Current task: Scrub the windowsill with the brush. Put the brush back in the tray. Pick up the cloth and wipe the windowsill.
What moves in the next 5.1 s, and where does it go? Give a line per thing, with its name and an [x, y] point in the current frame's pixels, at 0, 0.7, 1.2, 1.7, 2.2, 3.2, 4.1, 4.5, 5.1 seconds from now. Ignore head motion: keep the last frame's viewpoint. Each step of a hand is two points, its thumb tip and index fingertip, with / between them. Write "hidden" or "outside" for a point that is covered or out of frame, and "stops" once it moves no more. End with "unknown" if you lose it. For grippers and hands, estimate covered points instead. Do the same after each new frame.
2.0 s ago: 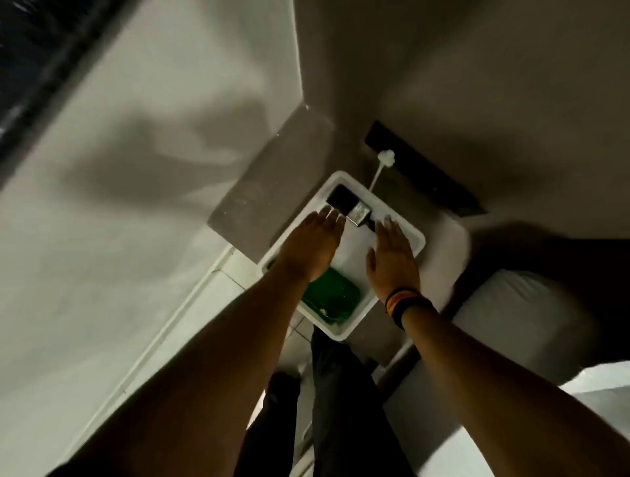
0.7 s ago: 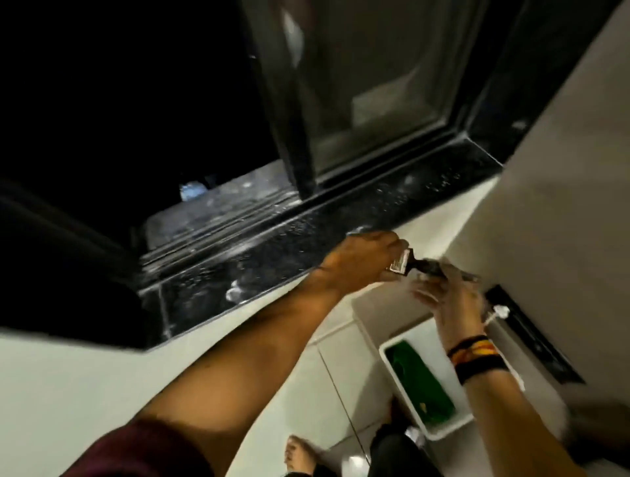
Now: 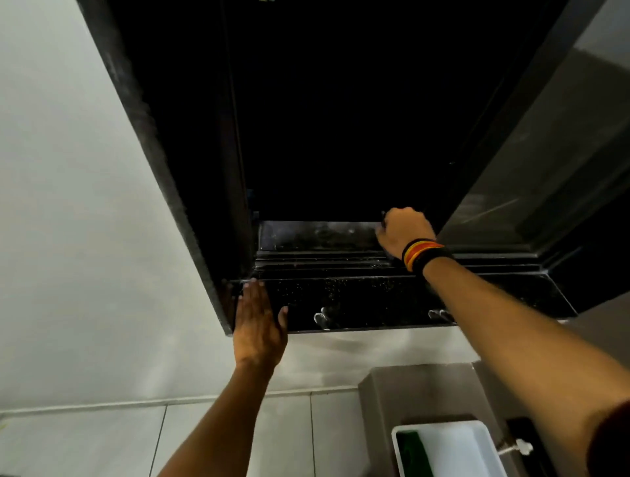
black paintbrush with metal band: [381, 299] [283, 240] [357, 270] [424, 297] stops
green cloth: [413, 455] [413, 455] [413, 455] [413, 455] [413, 455] outside [387, 279] [372, 269] [308, 263]
left hand: [283, 306]/[258, 282] [282, 303]/[257, 281] [282, 304]/[258, 281] [315, 302]/[300, 275] [451, 369]/[478, 343] [420, 462]/[429, 450] [354, 308]/[346, 279] [297, 310]/[264, 281] [287, 307]/[263, 277]
right hand: [380, 222]/[393, 230] [287, 219]/[294, 244] [274, 223]/[275, 241] [456, 290]/[449, 301] [487, 394]/[503, 359] outside [398, 245]/[384, 226] [354, 271]/[372, 244] [308, 277]/[292, 245]

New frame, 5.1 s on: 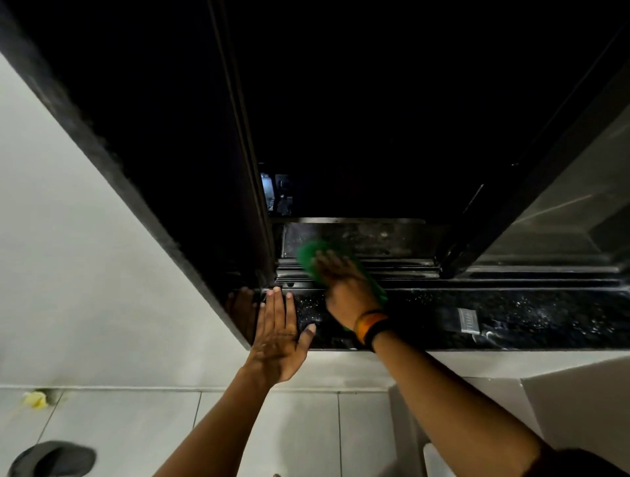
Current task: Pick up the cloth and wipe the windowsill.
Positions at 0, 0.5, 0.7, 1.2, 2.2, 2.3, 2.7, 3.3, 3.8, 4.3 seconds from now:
black paintbrush with metal band: [469, 321] [469, 321] [469, 321] [471, 321] [426, 312] [409, 312] [386, 304] [593, 321] [589, 313] [589, 313]
green cloth: [335, 272] [305, 274] [370, 281] outside [612, 328] [585, 328] [450, 344] [454, 330] [442, 334] [308, 335]
left hand: [310, 323]/[286, 289] [309, 326]/[286, 288] [309, 326]/[287, 291] [479, 331]/[476, 299] [442, 334]/[430, 302] [424, 337]/[411, 302] [399, 332]/[391, 301] [466, 329]/[454, 302] [450, 329]/[437, 296] [314, 319]/[289, 298]
right hand: [334, 289]/[317, 255] [295, 285]/[284, 258] [378, 274]/[369, 250] outside [593, 316]/[601, 296] [550, 315]/[563, 294] [442, 306]/[434, 297] outside [488, 327]/[487, 311] [474, 323]/[475, 308]

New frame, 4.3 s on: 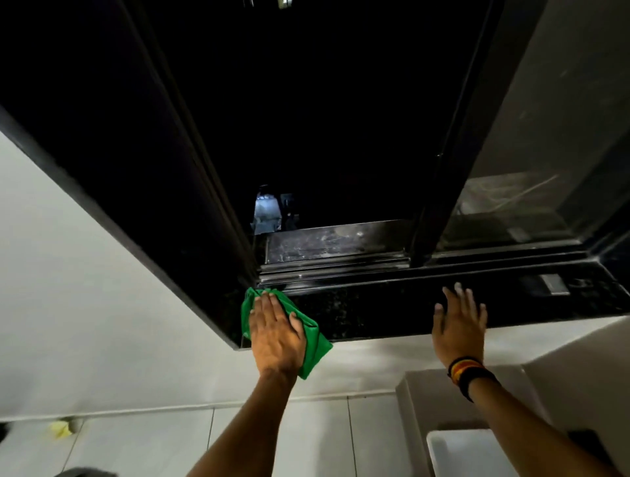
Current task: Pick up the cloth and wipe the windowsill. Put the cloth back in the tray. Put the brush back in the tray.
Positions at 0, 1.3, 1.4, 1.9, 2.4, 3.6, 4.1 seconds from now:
black paintbrush with metal band: [554, 284] [554, 284] [554, 284] [554, 284] [554, 284] [603, 422] outside
green cloth: [285, 329] [285, 343] [305, 352] [489, 463] outside outside outside
left hand: [292, 314]/[270, 299] [255, 361]/[264, 325] [269, 369]/[284, 340] [453, 421]/[444, 410] [476, 456]/[482, 446] [585, 380]/[591, 383] outside/[532, 465]
right hand: [442, 305]/[446, 292] [329, 352]/[314, 333] [342, 361]/[336, 341] outside outside [623, 452]/[618, 438] outside

